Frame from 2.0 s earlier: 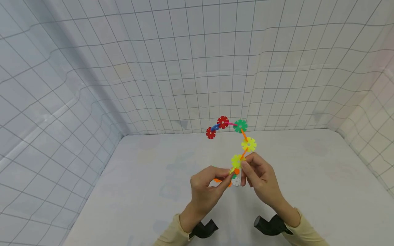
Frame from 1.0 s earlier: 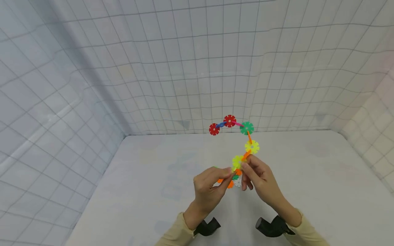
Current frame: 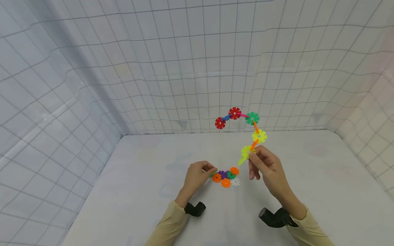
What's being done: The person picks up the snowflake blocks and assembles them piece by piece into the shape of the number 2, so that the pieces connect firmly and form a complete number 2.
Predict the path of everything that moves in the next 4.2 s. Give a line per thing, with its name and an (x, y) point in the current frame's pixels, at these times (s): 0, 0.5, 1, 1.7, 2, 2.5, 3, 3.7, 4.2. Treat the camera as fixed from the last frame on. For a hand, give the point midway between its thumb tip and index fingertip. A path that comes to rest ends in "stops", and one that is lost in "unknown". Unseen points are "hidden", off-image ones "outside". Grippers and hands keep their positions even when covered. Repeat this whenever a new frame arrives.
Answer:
curved chain of multicolored snowflake blocks: (259, 137) (263, 135) (261, 137) (259, 140) (259, 140) (258, 140) (257, 139) (258, 143) (258, 147)
yellow snowflake block: (242, 161) (248, 162) (256, 169) (258, 175) (257, 174) (251, 172) (246, 170) (241, 170) (237, 171)
orange snowflake block: (217, 178) (217, 176) (220, 177) (226, 175) (232, 181) (238, 187) (238, 183) (233, 180) (231, 179)
left hand: (210, 170) (212, 176) (214, 177) (220, 176) (223, 181) (230, 186) (229, 184) (226, 177) (223, 178)
right hand: (244, 158) (250, 158) (252, 159) (252, 162) (252, 162) (249, 163) (247, 164) (243, 169) (241, 172)

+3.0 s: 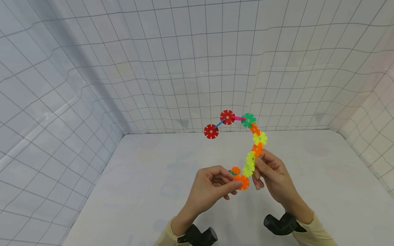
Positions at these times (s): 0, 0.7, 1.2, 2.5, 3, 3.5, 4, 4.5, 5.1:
curved chain of multicolored snowflake blocks: (260, 139) (261, 143) (261, 146) (250, 134) (262, 127) (265, 126) (267, 127) (264, 124) (264, 125)
yellow snowflake block: (248, 169) (243, 169) (239, 170) (238, 161) (247, 152) (251, 153) (254, 154) stops
orange snowflake block: (242, 182) (236, 179) (234, 179) (232, 169) (241, 160) (246, 160) (248, 163) stops
light green snowflake block: (214, 171) (214, 171) (214, 171) (214, 171) (214, 171) (213, 169) (210, 169) (214, 165) (234, 172)
left hand: (232, 183) (228, 177) (225, 177) (223, 169) (211, 164) (209, 167) (206, 170) (209, 163) (225, 172)
right hand: (249, 164) (245, 168) (243, 172) (230, 172) (239, 165) (244, 164) (246, 167) stops

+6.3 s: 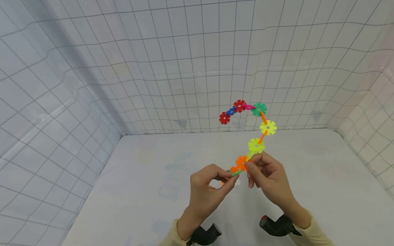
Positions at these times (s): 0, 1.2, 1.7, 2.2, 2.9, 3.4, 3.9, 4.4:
curved chain of multicolored snowflake blocks: (268, 128) (270, 131) (275, 129) (274, 132) (276, 132) (275, 134) (269, 132) (266, 130)

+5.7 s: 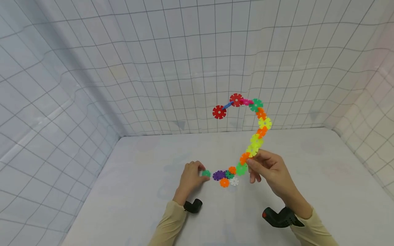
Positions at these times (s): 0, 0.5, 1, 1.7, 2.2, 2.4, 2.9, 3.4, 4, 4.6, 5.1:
curved chain of multicolored snowflake blocks: (265, 124) (267, 124) (263, 126) (261, 124) (253, 128) (253, 127) (254, 127) (256, 129) stops
yellow snowflake block: (252, 150) (253, 150) (249, 151) (250, 151) (251, 157) (252, 158) (253, 157) (250, 157) (248, 157) (243, 157) (243, 158)
orange snowflake block: (245, 159) (246, 158) (242, 159) (244, 159) (247, 168) (248, 168) (249, 167) (245, 167) (240, 165) (235, 166) (234, 166)
light green snowflake block: (242, 169) (242, 169) (238, 169) (240, 170) (246, 180) (248, 181) (248, 180) (243, 179) (236, 176) (232, 176) (231, 176)
teal green snowflake block: (206, 174) (206, 175) (204, 172) (227, 179) (226, 189) (227, 189) (230, 193) (230, 192) (228, 185) stops
left hand: (201, 174) (200, 173) (198, 173) (218, 180) (217, 189) (217, 189) (220, 193) (220, 193) (218, 186) stops
right hand: (242, 165) (244, 166) (241, 166) (239, 164) (242, 168) (243, 170) (244, 169) (240, 169) (236, 170) (234, 171) (234, 173)

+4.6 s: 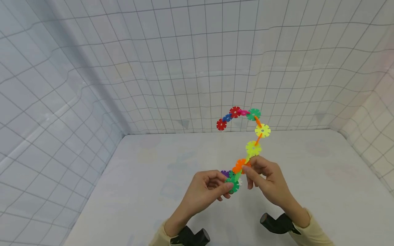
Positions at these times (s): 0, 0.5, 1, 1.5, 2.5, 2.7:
curved chain of multicolored snowflake blocks: (262, 131) (264, 131) (264, 132) (267, 133) (249, 135) (246, 136)
yellow snowflake block: (248, 158) (248, 159) (248, 158) (249, 159) (240, 158) (237, 157)
right hand: (239, 172) (239, 174) (239, 174) (239, 173) (232, 173) (230, 172)

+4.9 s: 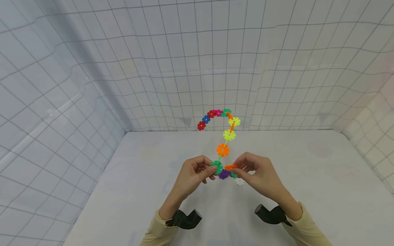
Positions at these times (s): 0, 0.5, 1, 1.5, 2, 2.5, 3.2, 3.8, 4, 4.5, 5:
curved chain of multicolored snowflake blocks: (235, 122) (241, 125) (245, 126) (248, 130) (249, 133) (251, 131) (246, 128) (244, 128) (245, 127) stops
yellow snowflake block: (226, 143) (231, 146) (233, 150) (235, 153) (235, 156) (237, 152) (231, 149) stops
orange snowflake block: (223, 150) (226, 154) (229, 158) (230, 161) (231, 162) (231, 159) (225, 156) stops
light green snowflake block: (220, 159) (223, 164) (224, 168) (225, 170) (225, 170) (225, 167) (220, 164) stops
teal green snowflake block: (217, 167) (218, 171) (219, 175) (219, 178) (220, 177) (221, 173) (214, 171) stops
orange snowflake block: (230, 167) (228, 170) (228, 174) (228, 176) (226, 178) (226, 175) (224, 170) stops
white snowflake block: (239, 181) (239, 181) (239, 181) (239, 181) (239, 181) (239, 181) (239, 181) (239, 181) (239, 182) (238, 173) (236, 169)
left hand: (210, 169) (212, 173) (213, 176) (213, 178) (213, 179) (214, 175) (208, 172) stops
right hand: (226, 170) (226, 174) (226, 180) (226, 182) (223, 182) (224, 180) (232, 176) (234, 183) (234, 185) (232, 171) (232, 168)

